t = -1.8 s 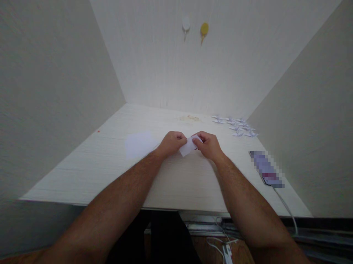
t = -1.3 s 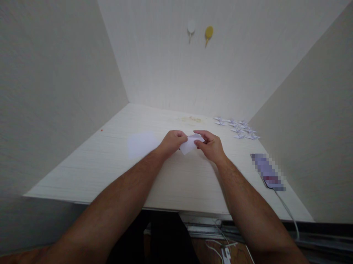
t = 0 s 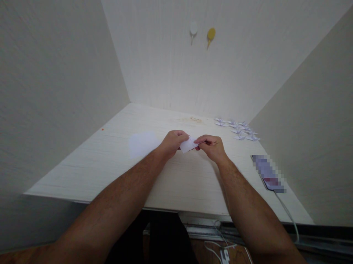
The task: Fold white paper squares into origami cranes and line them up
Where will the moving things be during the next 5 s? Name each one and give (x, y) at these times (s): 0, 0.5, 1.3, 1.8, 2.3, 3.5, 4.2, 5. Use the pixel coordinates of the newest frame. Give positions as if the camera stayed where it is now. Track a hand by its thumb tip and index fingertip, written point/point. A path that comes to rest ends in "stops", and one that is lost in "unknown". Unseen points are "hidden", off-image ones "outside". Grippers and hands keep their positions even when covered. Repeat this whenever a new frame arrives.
white origami paper: (188, 144) (188, 145) (190, 149) (187, 140) (186, 151) (190, 142) (195, 144) (191, 147)
right hand: (199, 144)/(195, 142) (198, 145)/(193, 143) (195, 143)/(196, 147) (204, 139)/(204, 142) (196, 144)/(197, 147) (198, 141)/(201, 145) (195, 141)/(195, 144) (195, 144)/(192, 141)

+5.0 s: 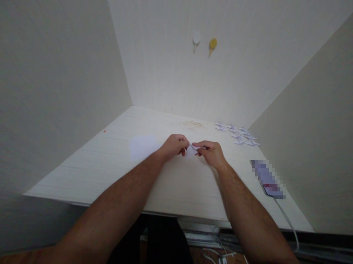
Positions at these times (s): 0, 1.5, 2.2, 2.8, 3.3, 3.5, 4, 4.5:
white origami paper: (192, 150) (190, 155) (192, 151) (192, 148) (192, 144) stops
left hand: (189, 145)/(188, 146) (192, 149)/(190, 149) (191, 146)/(190, 149) (189, 141)/(186, 143) (191, 141)/(191, 139) (195, 147)/(193, 139) (195, 148)/(195, 141) (196, 147)/(195, 142)
right hand: (195, 148)/(192, 145) (194, 149)/(196, 152) (196, 147)/(197, 151) (198, 144)/(200, 148) (195, 143)/(197, 146) stops

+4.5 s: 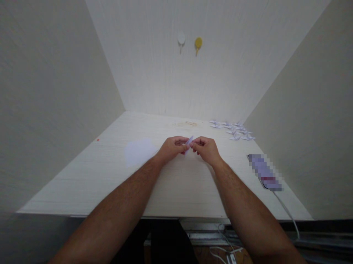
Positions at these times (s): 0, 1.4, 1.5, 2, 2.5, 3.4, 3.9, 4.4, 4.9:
white origami paper: (189, 142) (192, 147) (191, 147) (191, 148) (187, 150) (189, 137) (189, 141) (190, 140) (192, 140)
left hand: (191, 147)/(191, 142) (189, 139)/(189, 141) (189, 141)/(188, 143) (189, 143)/(187, 144) (188, 142)/(187, 145) (187, 137)/(183, 135) (193, 145)/(189, 143) (194, 146)/(191, 145) (192, 142)/(189, 144)
right hand: (190, 144)/(192, 145) (192, 145)/(191, 144) (191, 145)/(189, 145) (190, 146)/(188, 144) (193, 146)/(186, 144) (191, 139)/(193, 142) (192, 139)/(193, 140) (192, 139)/(193, 138) (194, 138)/(195, 138)

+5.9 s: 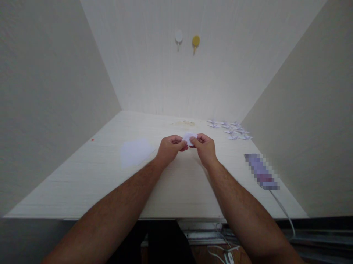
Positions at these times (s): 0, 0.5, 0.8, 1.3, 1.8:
right hand: (190, 138)/(193, 141) (191, 138)/(194, 133) (192, 137)/(194, 136) stops

